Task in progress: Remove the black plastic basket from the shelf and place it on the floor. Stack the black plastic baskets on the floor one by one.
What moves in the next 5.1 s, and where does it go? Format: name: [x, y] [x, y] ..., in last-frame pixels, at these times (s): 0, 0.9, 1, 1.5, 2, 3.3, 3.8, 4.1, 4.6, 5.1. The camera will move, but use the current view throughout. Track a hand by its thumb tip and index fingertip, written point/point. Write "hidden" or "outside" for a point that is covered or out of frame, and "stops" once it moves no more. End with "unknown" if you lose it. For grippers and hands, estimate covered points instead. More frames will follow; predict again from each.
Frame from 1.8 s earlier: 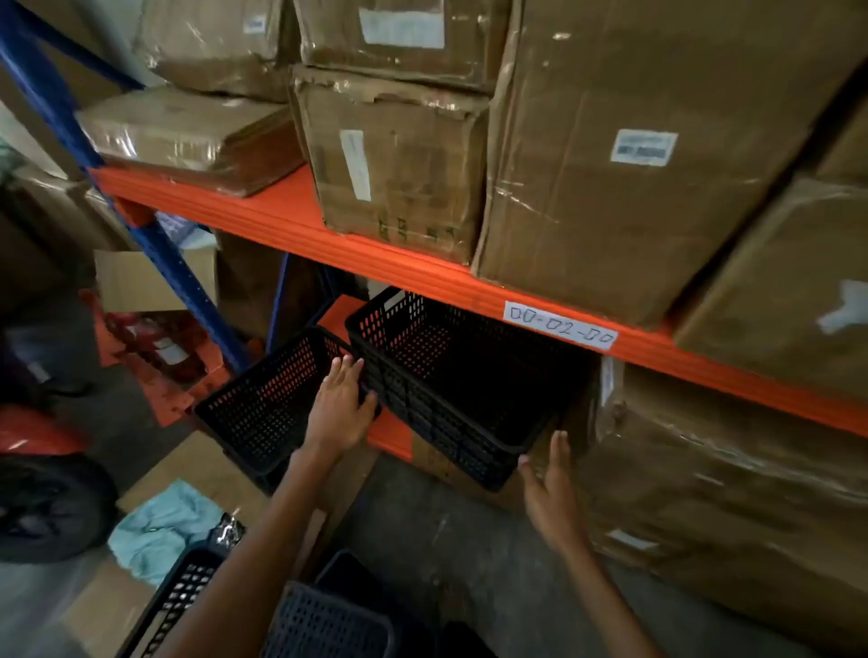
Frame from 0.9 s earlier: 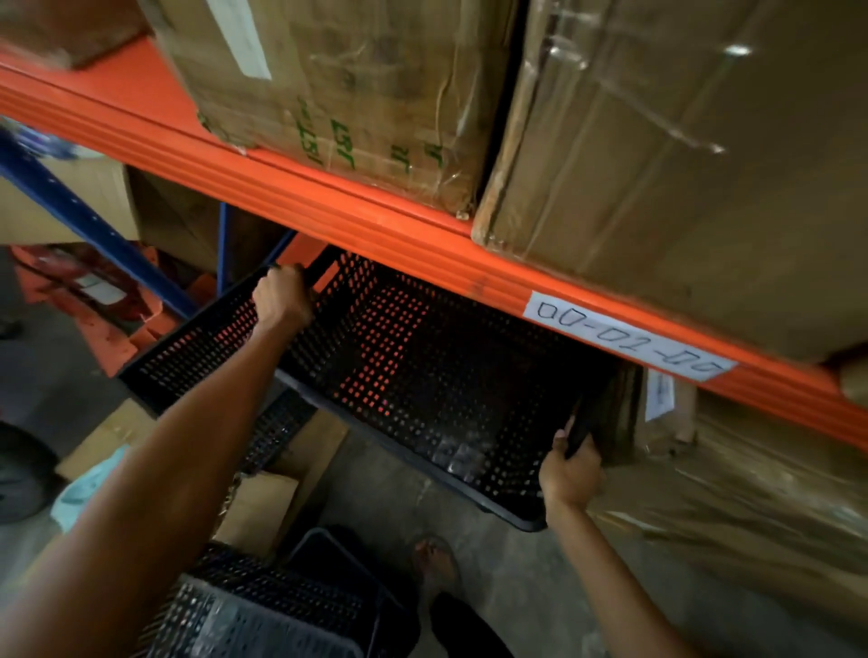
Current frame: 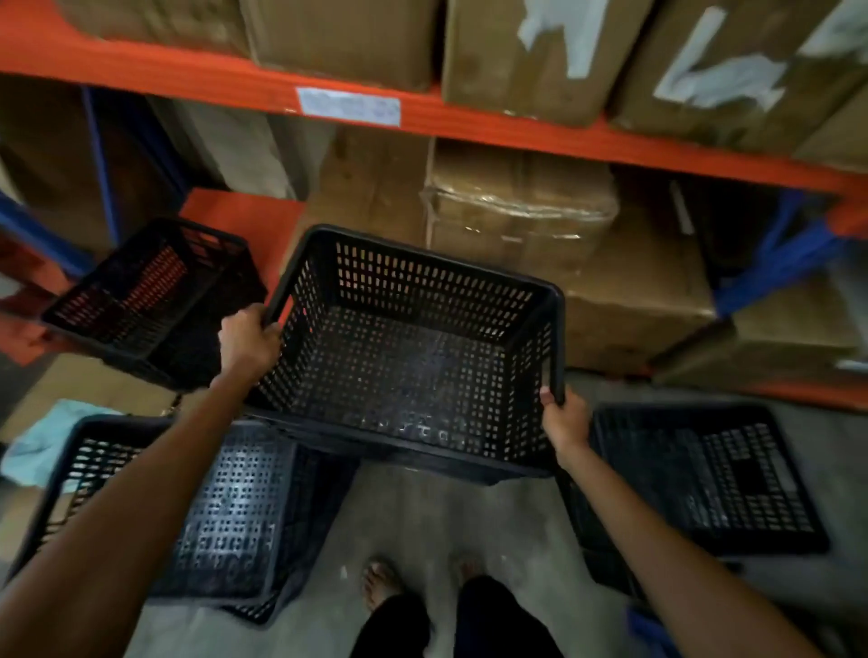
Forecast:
black plastic basket: [411, 355] [457, 471] [458, 470] [456, 472] [456, 475] [498, 496] stops
black plastic basket: [705, 478] [705, 478] [705, 478] [705, 478] [705, 478] [602, 485] [582, 486] [533, 483] [442, 489] [459, 493]
left hand: [277, 329]/[269, 321] [375, 469]/[367, 468] [376, 469]/[369, 469] [388, 468]/[377, 447] [384, 480]/[379, 447] [621, 473]/[596, 461] [588, 462]/[575, 452] [529, 440]/[525, 402] [392, 450]/[387, 413] [377, 442]/[374, 405]
right hand: [546, 386]/[543, 387] [543, 484]/[551, 483] [540, 482]/[547, 482] [530, 483]/[541, 463] [526, 491]/[538, 464] [802, 483]/[836, 472] [801, 491]/[806, 501] [746, 497]/[762, 475] [591, 477]/[604, 445] [572, 469]/[583, 438]

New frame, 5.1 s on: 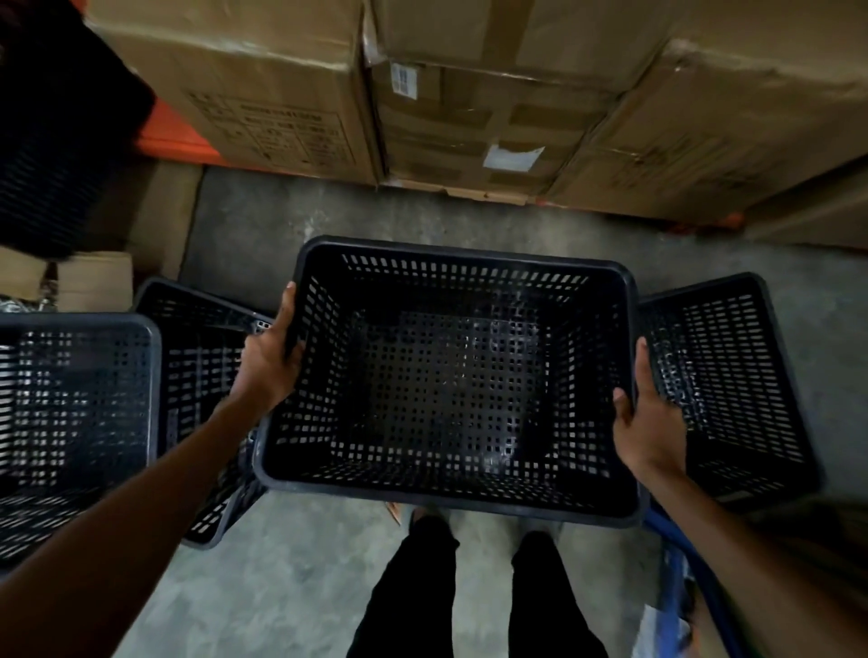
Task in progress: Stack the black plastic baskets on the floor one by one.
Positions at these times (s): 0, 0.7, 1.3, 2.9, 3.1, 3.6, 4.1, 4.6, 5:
black plastic basket: [452, 380] [456, 381] [455, 358] [398, 363] stops
black plastic basket: [719, 393] [719, 393] [719, 393] [719, 393] [731, 385] [699, 385] outside outside [586, 528]
left hand: [297, 342]/[284, 282] [301, 340]/[281, 289] [308, 327]/[287, 284] [730, 339]/[731, 315] [692, 322]/[686, 293] [667, 297]/[655, 292] outside outside/[840, 13] [139, 491]/[67, 460]
right hand: [623, 387]/[654, 339] [611, 395]/[639, 350] [609, 387]/[637, 350] [746, 480]/[768, 473] [753, 485]/[781, 509] [746, 496]/[740, 502] outside outside outside

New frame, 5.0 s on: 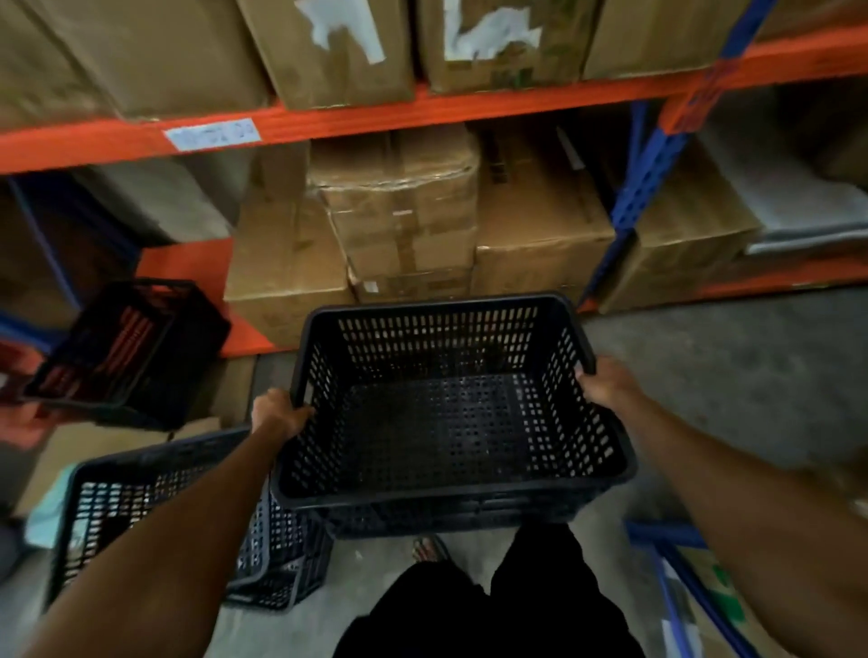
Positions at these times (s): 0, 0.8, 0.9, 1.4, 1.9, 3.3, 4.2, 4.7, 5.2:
black plastic basket: [450, 414] [422, 419] [420, 417] [418, 404] [418, 395] [417, 391] [414, 394] [418, 378] [414, 378]
left hand: [313, 407]/[289, 413] [305, 435]/[290, 444] [305, 430]/[289, 444] [306, 411]/[293, 425] [311, 402]/[298, 418] [306, 398]/[292, 410] [300, 402]/[285, 415] [308, 448]/[284, 438] [300, 461]/[282, 459]
right hand: [578, 367]/[579, 379] [534, 383]/[545, 378] [531, 378]/[541, 376] [529, 366]/[537, 366] [530, 360]/[539, 358] [528, 359]/[536, 354] [527, 363]/[535, 354] [535, 401]/[551, 370] [544, 428]/[540, 410]

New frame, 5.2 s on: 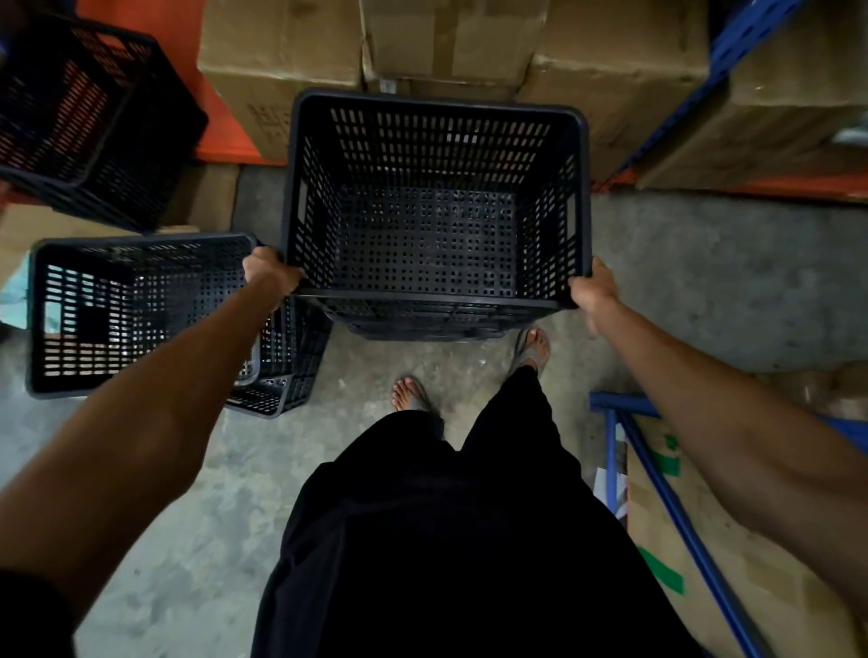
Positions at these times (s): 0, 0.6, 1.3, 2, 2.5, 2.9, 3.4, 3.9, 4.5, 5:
black plastic basket: [437, 206] [437, 210] [435, 218] [437, 241] [442, 267] [469, 233] stops
black plastic basket: [142, 315] [142, 315] [142, 315] [142, 315] [142, 315] [142, 315] [142, 315] [142, 315] [160, 314] [85, 307]
left hand: [302, 268]/[281, 264] [309, 268]/[289, 271] [307, 272]/[285, 267] [300, 245]/[293, 176] [302, 237]/[304, 178] [312, 237]/[298, 181] [145, 372]/[87, 337] [33, 418]/[22, 392] [51, 332]/[27, 330] outside
right hand: [577, 282]/[575, 263] [578, 274]/[580, 260] [576, 283]/[584, 267] [569, 240]/[582, 181] [565, 237]/[559, 195] [553, 230]/[568, 187] [313, 269]/[290, 215] [221, 368]/[220, 318] [243, 307]/[274, 304] [204, 275]/[229, 257]

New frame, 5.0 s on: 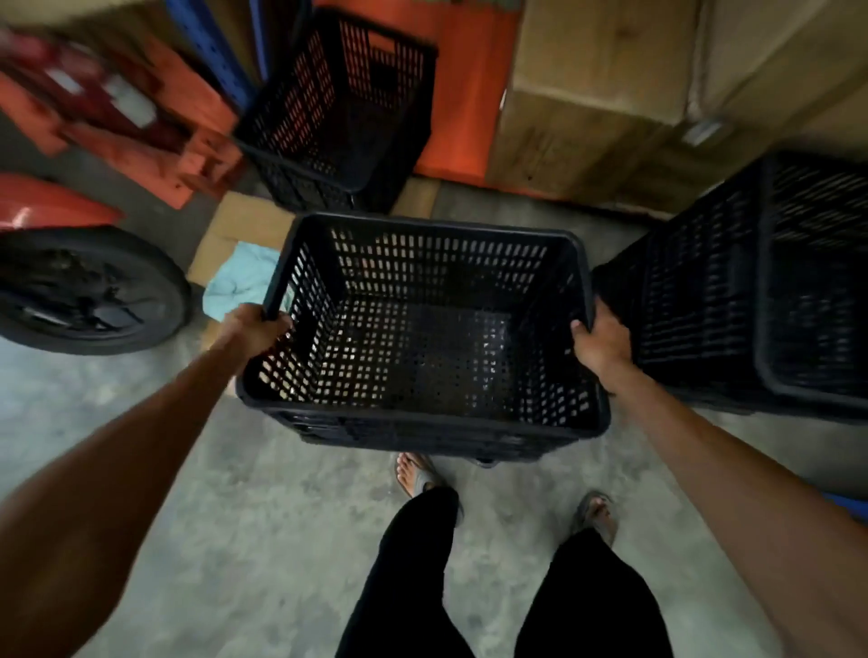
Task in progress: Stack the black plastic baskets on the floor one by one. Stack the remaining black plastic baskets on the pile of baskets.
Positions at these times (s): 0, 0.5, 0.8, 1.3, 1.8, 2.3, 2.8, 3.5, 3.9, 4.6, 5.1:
black plastic basket: [427, 336] outside hidden outside outside outside outside outside outside stops
left hand: [290, 317]/[275, 320] outside unknown
right hand: [576, 322]/[594, 302] outside unknown

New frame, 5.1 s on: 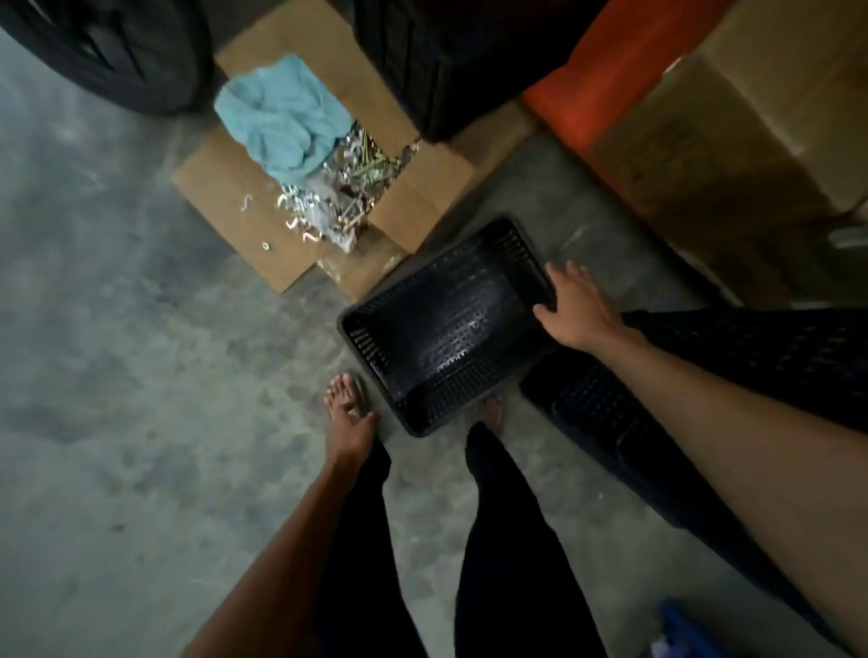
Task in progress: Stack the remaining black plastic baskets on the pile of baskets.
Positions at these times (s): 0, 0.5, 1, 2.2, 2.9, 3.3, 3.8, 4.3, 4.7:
black plastic basket: [450, 326] [456, 317] [426, 307] hidden hidden hidden hidden hidden hidden
left hand: [377, 413]/[362, 400] [393, 386]/[380, 384] [281, 365]/[269, 367] unknown
right hand: [538, 304]/[558, 260] [533, 281]/[541, 281] [550, 242]/[559, 209] unknown

